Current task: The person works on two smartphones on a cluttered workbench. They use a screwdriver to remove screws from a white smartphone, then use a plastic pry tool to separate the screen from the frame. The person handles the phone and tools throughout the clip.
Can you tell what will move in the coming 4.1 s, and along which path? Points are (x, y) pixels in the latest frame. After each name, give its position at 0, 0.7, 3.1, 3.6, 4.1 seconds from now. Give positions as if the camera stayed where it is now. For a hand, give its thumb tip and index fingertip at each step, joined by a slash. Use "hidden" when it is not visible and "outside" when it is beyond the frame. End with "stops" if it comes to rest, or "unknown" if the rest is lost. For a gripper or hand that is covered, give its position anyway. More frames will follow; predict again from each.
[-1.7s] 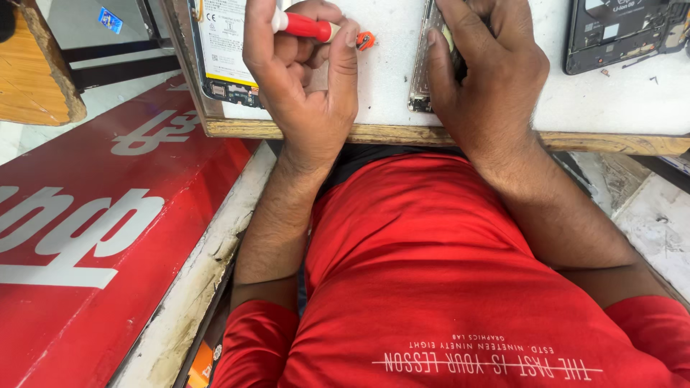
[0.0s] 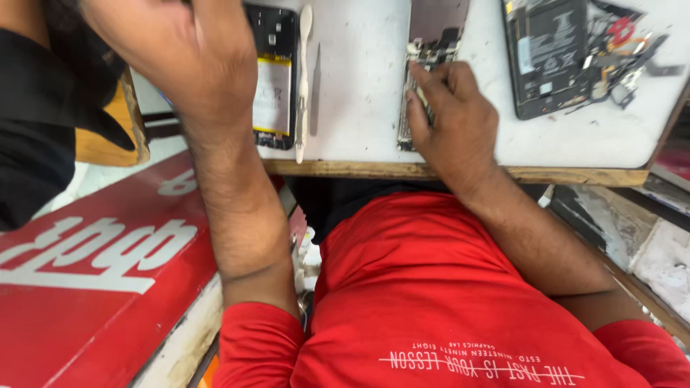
white smartphone: (428, 81) (428, 68) (423, 67) (420, 67) (434, 62)
right hand: (411, 94)/(415, 66) (411, 86)/(413, 57) (406, 84)/(409, 52) (405, 85)/(409, 53) (412, 79)/(416, 48)

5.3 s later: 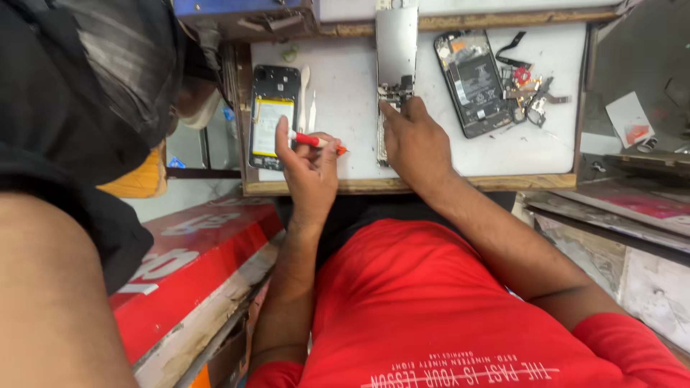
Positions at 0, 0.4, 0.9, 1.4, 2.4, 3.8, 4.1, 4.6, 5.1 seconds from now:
red and white screwdriver: (317, 142) (321, 126) (324, 123) (339, 96) (350, 84) (368, 83) (362, 83) (360, 86) (375, 88)
left hand: (332, 144)/(286, 117) (334, 129)/(290, 104) (337, 125)/(294, 100) (352, 101)/(306, 72) (363, 90)/(323, 58) (376, 83)/(350, 49) (371, 86)/(340, 54) (372, 90)/(339, 59) (380, 91)/(371, 65)

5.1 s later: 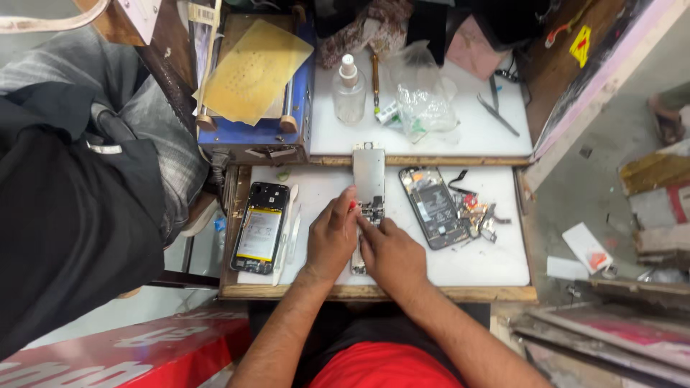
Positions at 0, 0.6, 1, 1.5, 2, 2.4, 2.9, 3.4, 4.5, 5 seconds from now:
left hand: (357, 209)/(349, 187) (357, 206)/(352, 184) (347, 206)/(327, 182) (349, 209)/(330, 185) (353, 211)/(337, 189) (351, 214)/(340, 192) stops

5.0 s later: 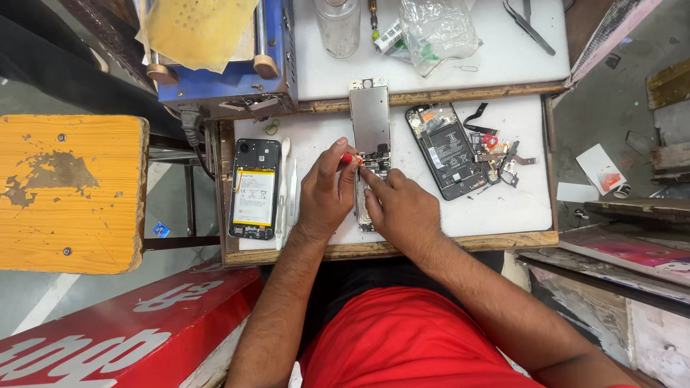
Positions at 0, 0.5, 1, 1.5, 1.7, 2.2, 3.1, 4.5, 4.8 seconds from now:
red and white screwdriver: (349, 158) (358, 162) (359, 156) (362, 157) stops
left hand: (355, 162)/(344, 140) (365, 163)/(365, 141) (360, 163)/(371, 135) (363, 167)/(375, 138) (365, 168)/(374, 139) (371, 164)/(374, 138) (364, 170)/(379, 140) (365, 172)/(376, 140) (367, 167)/(372, 140)
right hand: (368, 194)/(361, 168) (370, 196)/(366, 171) (370, 194)/(365, 171) (373, 198)/(367, 175) stops

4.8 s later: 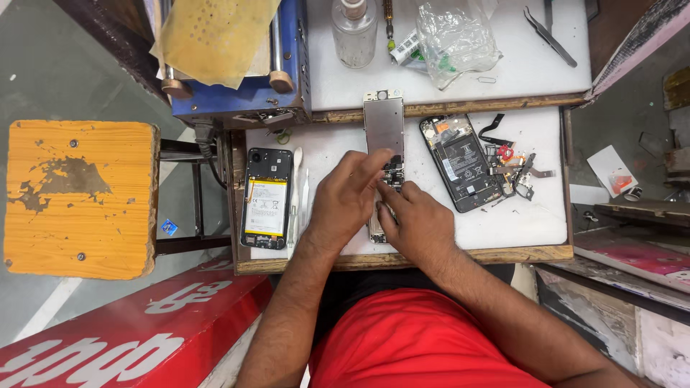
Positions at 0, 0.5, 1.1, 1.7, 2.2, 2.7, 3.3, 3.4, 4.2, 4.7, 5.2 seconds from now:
red and white screwdriver: (381, 169) (316, 170) (314, 173) stops
white smartphone: (386, 189) (386, 188) (385, 191) (389, 189) (393, 193) (378, 200) (367, 205) (368, 205) (390, 222) (399, 233) (404, 234)
left hand: (377, 175)/(385, 149) (329, 178)/(326, 156) (369, 140)/(354, 112) (377, 147)/(374, 128) (383, 192)/(357, 165) (382, 234)/(357, 200) (370, 235)/(359, 205) (368, 234)/(360, 204) (381, 252)/(370, 222) (396, 258)/(409, 222) (398, 253)/(415, 224)
right hand: (382, 208)/(380, 182) (383, 206)/(379, 184) (417, 189)/(408, 178) (421, 188)/(435, 148) (409, 164)/(413, 158) (410, 194)/(410, 176) (399, 214)/(398, 194) (404, 220)/(401, 198) (406, 237)/(412, 175) (421, 260)/(411, 196) (425, 257)/(413, 195)

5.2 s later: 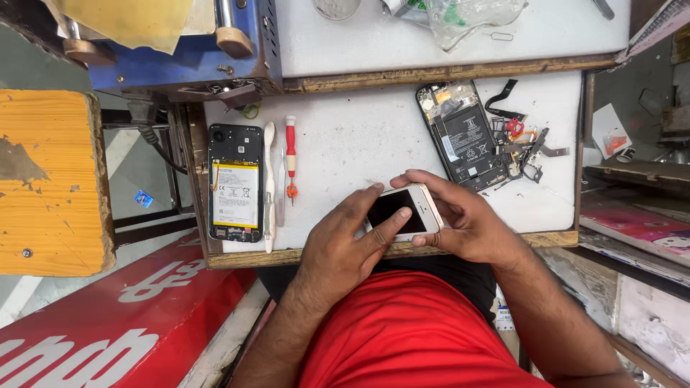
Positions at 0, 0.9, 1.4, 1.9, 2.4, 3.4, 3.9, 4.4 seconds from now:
white smartphone: (396, 213) (386, 201) (388, 196) (389, 193) (392, 193) (430, 202) (425, 192) (407, 208)
left hand: (389, 236)/(408, 209) (393, 227)/(397, 193) (394, 225)/(398, 190) (394, 224)/(399, 188) (394, 225)/(391, 187) (425, 235)/(411, 198) (425, 249)/(405, 211) (374, 204)/(360, 169)
right hand: (417, 239)/(406, 173) (421, 214)/(428, 193) (429, 205)/(435, 186) (429, 201)/(442, 170) (432, 195)/(434, 161) (418, 194)/(446, 126) (417, 184)/(420, 117) (387, 213)/(369, 149)

